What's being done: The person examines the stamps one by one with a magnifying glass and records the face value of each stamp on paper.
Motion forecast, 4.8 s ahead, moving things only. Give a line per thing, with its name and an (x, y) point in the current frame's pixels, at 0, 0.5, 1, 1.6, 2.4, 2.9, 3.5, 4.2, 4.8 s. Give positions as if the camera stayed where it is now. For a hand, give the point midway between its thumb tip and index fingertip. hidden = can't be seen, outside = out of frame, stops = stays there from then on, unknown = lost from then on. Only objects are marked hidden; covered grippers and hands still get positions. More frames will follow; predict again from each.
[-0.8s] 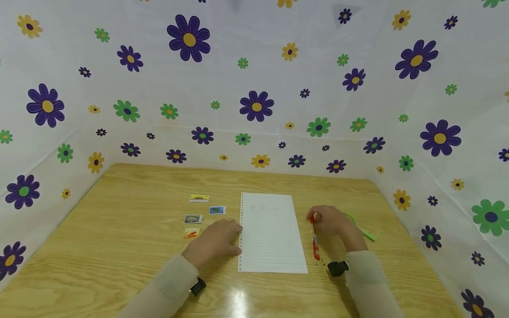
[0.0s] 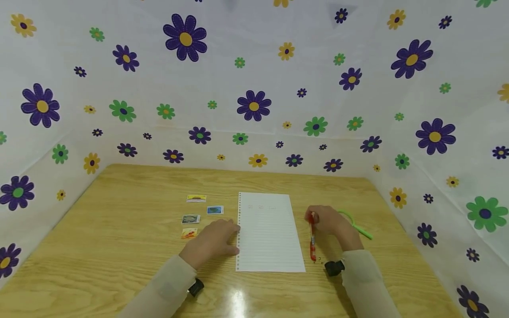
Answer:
red pen: (313, 237) (312, 237) (309, 226) (308, 212) (306, 196) (304, 194) (288, 191) (276, 198) (272, 200)
right hand: (311, 220) (310, 221) (311, 217) (307, 210) (302, 206) (293, 206) (275, 204) (259, 207) (254, 209)

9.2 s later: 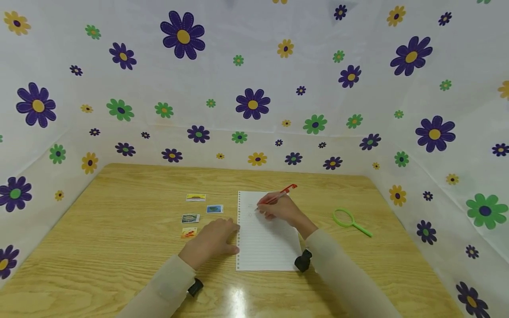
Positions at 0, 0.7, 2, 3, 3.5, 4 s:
red pen: (276, 196) (289, 197) (314, 227) (315, 231) (316, 232) (313, 227)
left hand: (241, 237) (241, 237) (241, 237) (241, 237) (240, 236) (219, 212)
right hand: (259, 205) (275, 202) (309, 209) (313, 211) (314, 211) (329, 211)

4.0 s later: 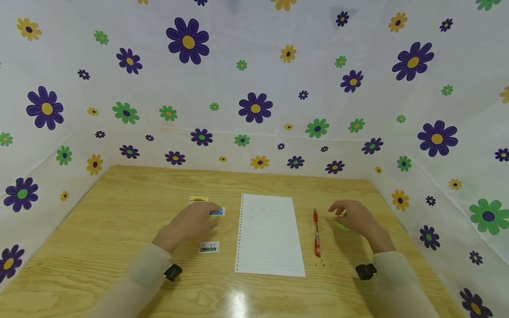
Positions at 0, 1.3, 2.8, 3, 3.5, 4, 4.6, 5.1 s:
green magnifying glass: (350, 227) (351, 228) (270, 198) (257, 198) (231, 195) (214, 197) (210, 198) (209, 199)
left hand: (221, 214) (195, 198) stops
right hand: (331, 215) (355, 228) (278, 198) (266, 197) (239, 195) (223, 197) (222, 200) (221, 201)

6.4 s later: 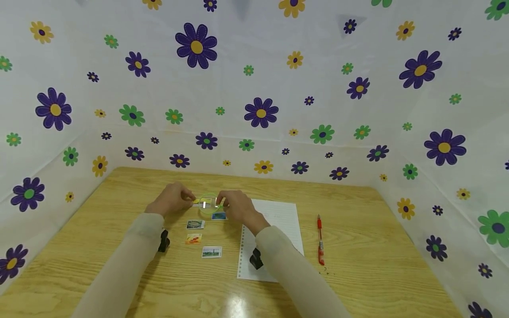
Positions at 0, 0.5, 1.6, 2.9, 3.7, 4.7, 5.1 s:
green magnifying glass: (216, 204) (215, 204) (215, 204) (217, 204) (218, 204) (266, 202) (296, 205)
right hand: (225, 206) (226, 207) (224, 206) (226, 206) (225, 205) (272, 204) (301, 208)

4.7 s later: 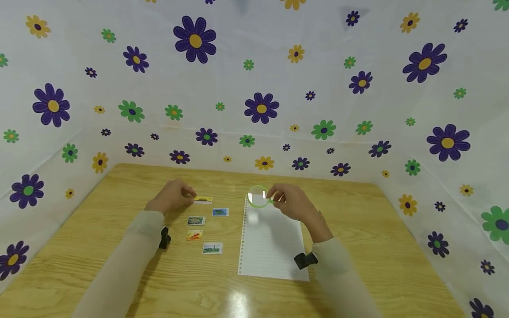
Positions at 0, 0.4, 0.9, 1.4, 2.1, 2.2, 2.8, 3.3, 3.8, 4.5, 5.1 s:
green magnifying glass: (266, 199) (298, 202) (333, 212) (347, 216) (359, 232) (360, 232) (362, 234) stops
left hand: (199, 197) (198, 197) (199, 197) (199, 197) (198, 197) (198, 197) (203, 195) (244, 220) (251, 243) stops
right hand: (272, 201) (302, 205) (334, 214) (348, 217) (360, 229) (361, 229) (361, 227) (336, 220) (324, 219) (321, 222) (321, 225)

